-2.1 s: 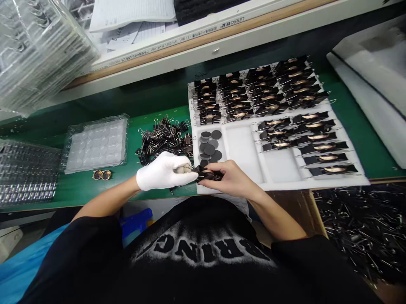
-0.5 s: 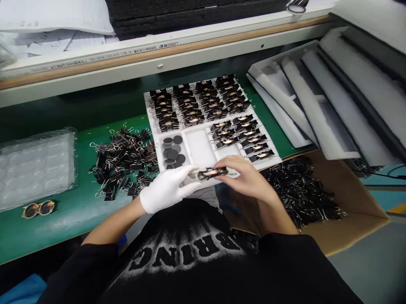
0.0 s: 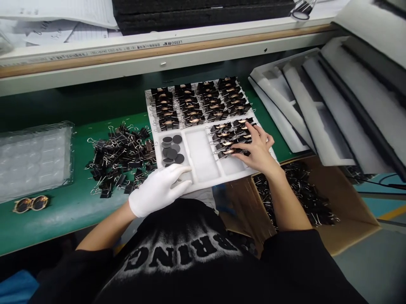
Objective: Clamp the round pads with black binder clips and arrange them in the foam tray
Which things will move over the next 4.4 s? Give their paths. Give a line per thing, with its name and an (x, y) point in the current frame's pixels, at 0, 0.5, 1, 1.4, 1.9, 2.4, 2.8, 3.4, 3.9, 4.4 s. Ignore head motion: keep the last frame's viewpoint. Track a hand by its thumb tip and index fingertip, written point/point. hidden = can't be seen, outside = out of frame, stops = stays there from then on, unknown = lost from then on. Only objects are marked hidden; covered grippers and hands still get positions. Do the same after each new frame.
gold watch case: (40, 203) (40, 203) (39, 206) (38, 209) (47, 206) (63, 204) (68, 203) (105, 185) (139, 173) (150, 191)
round black pad: hidden (173, 180) (173, 180) (173, 180) (173, 180) (176, 180) (162, 191) (121, 180) (148, 170) (156, 185)
left hand: (188, 182)/(191, 171) (157, 188)/(165, 175) (44, 211)/(40, 198) (55, 200)/(31, 207) (59, 204)/(46, 204) (79, 199)/(49, 198) (81, 198)/(51, 192) (125, 185)/(110, 168) (143, 177)/(134, 181) (141, 185)/(146, 177)
right hand: (232, 154)/(231, 150) (238, 152)/(239, 150) (209, 177)/(206, 174) (177, 183)/(174, 178) (176, 184)/(175, 179) (182, 181)/(178, 178) (167, 195)/(160, 192) (133, 187)/(116, 187) (144, 177)/(150, 165) (151, 192)/(157, 181)

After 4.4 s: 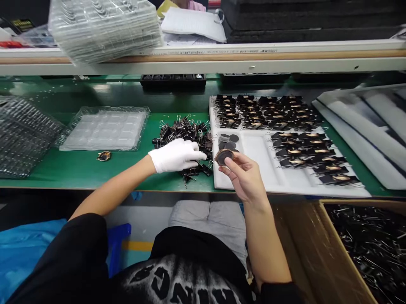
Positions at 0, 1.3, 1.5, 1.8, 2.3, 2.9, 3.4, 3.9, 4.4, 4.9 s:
gold watch case: (224, 157) (219, 127) (226, 125) (229, 126) (231, 127) (243, 125) (237, 132) (223, 140) (226, 142) (227, 145)
round black pad: (225, 157) (222, 143) (227, 142) (231, 139) (231, 139) (247, 132) (239, 141) (223, 152) (227, 151) (228, 153)
black binder clip: hidden (216, 131) (217, 127) (222, 131) (223, 132) (237, 140) (232, 146) (219, 149) (223, 152) (227, 155)
left hand: (197, 162)/(201, 158) (212, 140)/(197, 142) (207, 136)/(194, 137) (210, 139)/(195, 140) (212, 139)/(197, 141) (213, 158)/(204, 155) (213, 146)/(203, 148) (212, 146)/(202, 140) (213, 142)/(200, 144) (214, 143)/(198, 145)
right hand: (224, 159)/(224, 155) (218, 144)/(218, 138) (225, 141)/(224, 134) (228, 139)/(227, 134) (228, 139)/(226, 134) (244, 128)/(238, 135) (236, 140)/(232, 139) (219, 152)/(216, 149) (224, 151)/(220, 148) (221, 151)/(220, 154)

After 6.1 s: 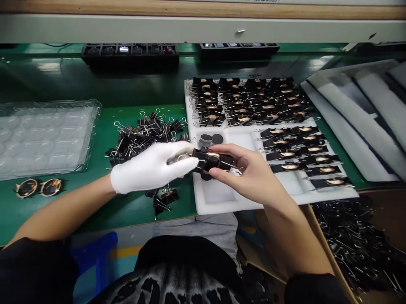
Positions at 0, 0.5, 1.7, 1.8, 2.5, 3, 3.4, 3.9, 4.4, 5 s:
gold watch case: (213, 160) (209, 163) (296, 174) (296, 174) (295, 179) stops
round black pad: (212, 163) (210, 166) (302, 178) (301, 178) hidden hidden hidden hidden hidden hidden
black binder clip: (226, 162) (223, 166) (310, 175) (309, 175) (308, 178) stops
black binder clip: (199, 158) (197, 161) (285, 175) (285, 175) (282, 180) stops
gold watch case: (51, 187) (51, 187) hidden hidden hidden hidden (37, 194) (43, 199) (107, 182) (220, 153)
round black pad: hidden hidden hidden hidden hidden hidden hidden (211, 173) (217, 177) (218, 157)
left hand: (195, 161)/(198, 158) (201, 165)/(198, 164) (296, 184)/(274, 170) (298, 183)/(275, 170) unknown
right hand: (207, 171)/(208, 152) (200, 172)/(204, 167) (359, 191)/(359, 182) (345, 188)/(348, 179) (336, 185)/(336, 171) (222, 195)/(214, 185) (213, 188)/(211, 177) (218, 179)/(213, 173) (220, 176)/(214, 174) (220, 158)/(219, 153)

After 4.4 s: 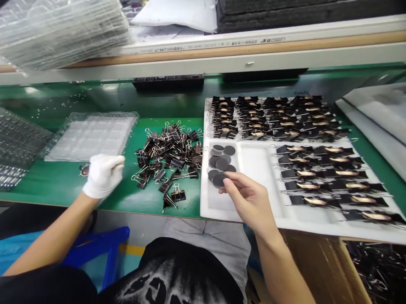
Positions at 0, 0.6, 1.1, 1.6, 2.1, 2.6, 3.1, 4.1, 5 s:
gold watch case: (140, 168) (220, 156) (213, 151) (216, 155) (216, 159) (227, 167) (205, 186) (222, 174) (234, 170)
round black pad: (220, 180) (222, 162) (232, 163) (215, 159) (215, 159) (224, 166) (204, 187) (219, 174) (232, 169)
black binder clip: hidden hidden hidden hidden hidden hidden hidden (218, 153) (219, 171)
left hand: (126, 161)/(127, 162) (214, 148)/(223, 142) (203, 150)/(217, 143) (206, 155)/(218, 150) (209, 162)/(223, 154) (193, 172)/(188, 165) (201, 168)/(190, 167) (210, 163)/(189, 164) (210, 179)/(187, 174)
right hand: (223, 179)/(219, 177) (223, 162)/(224, 158) (235, 161)/(232, 161) (218, 161)/(218, 159) (216, 162)/(220, 152) (223, 166)/(229, 163) (204, 186)/(204, 183) (221, 171)/(220, 167) (231, 168)/(231, 161)

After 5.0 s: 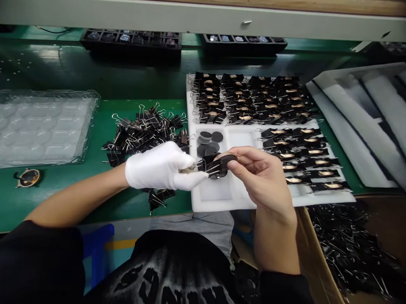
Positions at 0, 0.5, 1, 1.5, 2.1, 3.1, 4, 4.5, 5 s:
gold watch case: (226, 162) (264, 150) (213, 170) (212, 179) (227, 174) (148, 129) (142, 145) (159, 134) (169, 133)
round black pad: (226, 163) (264, 151) (213, 171) (212, 181) (227, 176) (147, 132) (140, 147) (158, 137) (168, 136)
black binder clip: (213, 166) (247, 159) (209, 183) (208, 190) (226, 184) hidden hidden hidden hidden
black binder clip: hidden hidden (198, 157) (207, 161) (203, 150) (147, 112) (147, 124) (144, 124) (155, 127)
left hand: (202, 176)/(175, 174) (189, 157)/(168, 161) (192, 148)/(172, 162) (197, 168)/(175, 168) (197, 157)/(175, 158) (136, 61)/(143, 110) (131, 54)/(153, 103) (134, 50)/(140, 113) (154, 76)/(153, 118)
right hand: (225, 162)/(225, 154) (263, 140)/(251, 145) (212, 171)/(203, 164) (208, 183)/(198, 178) (217, 177)/(214, 174) (142, 131)/(141, 134) (139, 148)/(136, 143) (150, 137)/(150, 136) (163, 135)/(162, 138)

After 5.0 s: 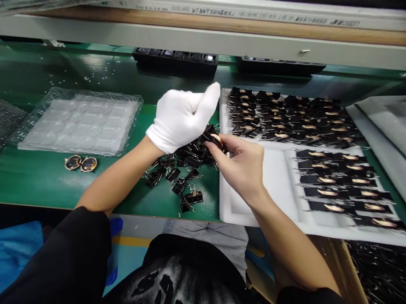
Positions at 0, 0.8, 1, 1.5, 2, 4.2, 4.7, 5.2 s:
gold watch case: (216, 140) (265, 161) (271, 162) (292, 189) (367, 221) hidden (340, 225) (340, 225)
round black pad: (214, 143) (255, 161) (260, 162) (278, 189) (343, 219) hidden hidden hidden
black binder clip: hidden (281, 165) (289, 165) (321, 200) (386, 225) hidden (355, 228) (355, 228)
black binder clip: (209, 133) (247, 158) (252, 159) (270, 182) (349, 220) hidden (322, 222) (322, 222)
gold watch case: (89, 164) (89, 164) (89, 164) (89, 164) hidden (85, 169) (109, 169) (112, 169)
left hand: (225, 91)/(205, 125) (249, 144)/(231, 160) (253, 143)/(234, 162) (267, 178)/(261, 173) (259, 179)/(270, 167) (93, 166)/(69, 154) (120, 171)/(105, 162) (124, 173)/(116, 163)
right hand: (211, 141)/(207, 143) (278, 143)/(256, 167) (284, 146)/(260, 171) (286, 195)/(280, 181) (355, 220)/(347, 217) unknown

